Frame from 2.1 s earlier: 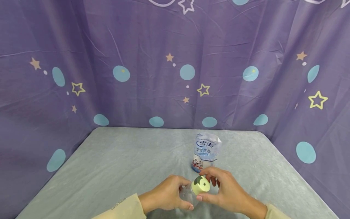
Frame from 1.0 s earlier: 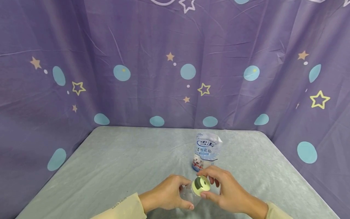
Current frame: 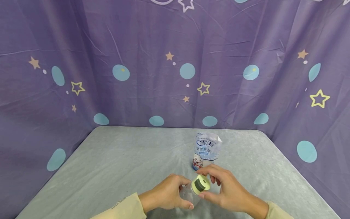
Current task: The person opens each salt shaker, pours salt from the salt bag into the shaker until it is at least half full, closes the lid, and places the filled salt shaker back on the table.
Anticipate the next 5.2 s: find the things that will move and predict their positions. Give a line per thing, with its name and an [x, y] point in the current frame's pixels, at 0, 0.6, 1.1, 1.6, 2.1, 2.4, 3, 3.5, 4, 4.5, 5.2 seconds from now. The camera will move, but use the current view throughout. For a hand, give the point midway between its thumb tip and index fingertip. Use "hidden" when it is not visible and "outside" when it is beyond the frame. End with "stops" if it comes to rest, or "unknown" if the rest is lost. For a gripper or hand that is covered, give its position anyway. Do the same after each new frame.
light green shaker lid: [201, 185] [201, 184] [201, 185] [200, 185] [200, 185] [201, 183] [203, 182] [205, 183] [207, 185] [208, 186] [213, 188]
left hand: [191, 198] [191, 198] [192, 198] [191, 199] [191, 200] [190, 199] [187, 198] [184, 201] [183, 201] [177, 193] [166, 183]
right hand: [194, 184] [194, 186] [194, 186] [194, 185] [196, 185] [196, 184] [198, 181] [199, 183] [200, 184] [201, 185] [206, 188]

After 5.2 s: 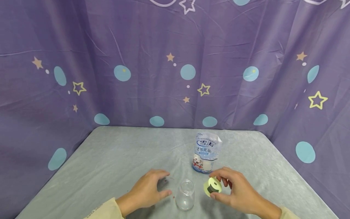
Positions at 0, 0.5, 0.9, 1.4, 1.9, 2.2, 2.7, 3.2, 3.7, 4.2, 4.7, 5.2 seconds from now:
light green shaker lid: [213, 187] [216, 191] [219, 195] [223, 200] [226, 204] [227, 206] stops
left hand: [167, 183] [161, 178] [160, 178] unknown
right hand: [206, 187] [209, 192] [212, 196] [216, 202] [220, 208] [222, 210] [221, 210] [219, 199] [219, 192] [219, 190] [219, 188] [218, 186]

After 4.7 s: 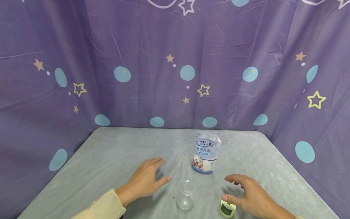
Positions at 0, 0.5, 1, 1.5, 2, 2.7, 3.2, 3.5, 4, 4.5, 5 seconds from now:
left hand: [164, 169] [170, 165] [175, 161] [179, 155] [183, 149] [190, 142] [194, 139] [196, 137] [201, 135] [203, 135] [203, 139]
right hand: [219, 188] [218, 186] [217, 185] [217, 184] [217, 182] [216, 179] [215, 176] [214, 174] [213, 171] [210, 167] [206, 169]

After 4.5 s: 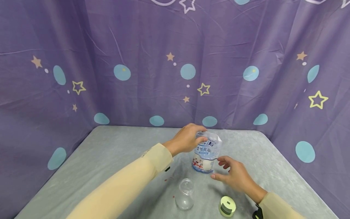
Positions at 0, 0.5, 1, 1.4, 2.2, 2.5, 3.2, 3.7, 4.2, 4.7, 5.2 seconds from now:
blue and white salt bag: [206, 153] [206, 152] [206, 153] [206, 153] [206, 155] [206, 155] [208, 157] [208, 158] [210, 158] [210, 160] [211, 162]
left hand: [204, 135] [203, 138] [203, 140] [203, 140] [198, 141] [193, 141] [192, 145] [190, 146] [189, 148] [188, 151] [187, 155]
right hand: [210, 167] [206, 169] [205, 171] [204, 170] [206, 172] [207, 171] [211, 171] [214, 170] [217, 170] [219, 169] [223, 171]

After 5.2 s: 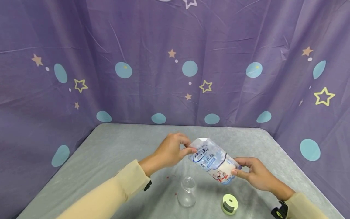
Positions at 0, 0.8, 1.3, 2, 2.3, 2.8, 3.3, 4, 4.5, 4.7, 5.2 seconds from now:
blue and white salt bag: [213, 161] [214, 162] [214, 163] [215, 166] stops
left hand: [189, 153] [186, 159] [184, 162] [185, 167] [185, 169] [185, 172] [184, 172] [182, 176] stops
right hand: [225, 169] [229, 167] [230, 166] [232, 165] [232, 166] [232, 165] [231, 163] [231, 161] [230, 160] stops

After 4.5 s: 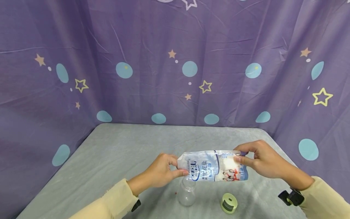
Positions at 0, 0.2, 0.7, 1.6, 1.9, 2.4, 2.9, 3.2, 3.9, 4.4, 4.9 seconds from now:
right hand: [228, 159] [228, 159] [226, 158] [225, 157] [224, 157] [224, 156] [223, 155] stops

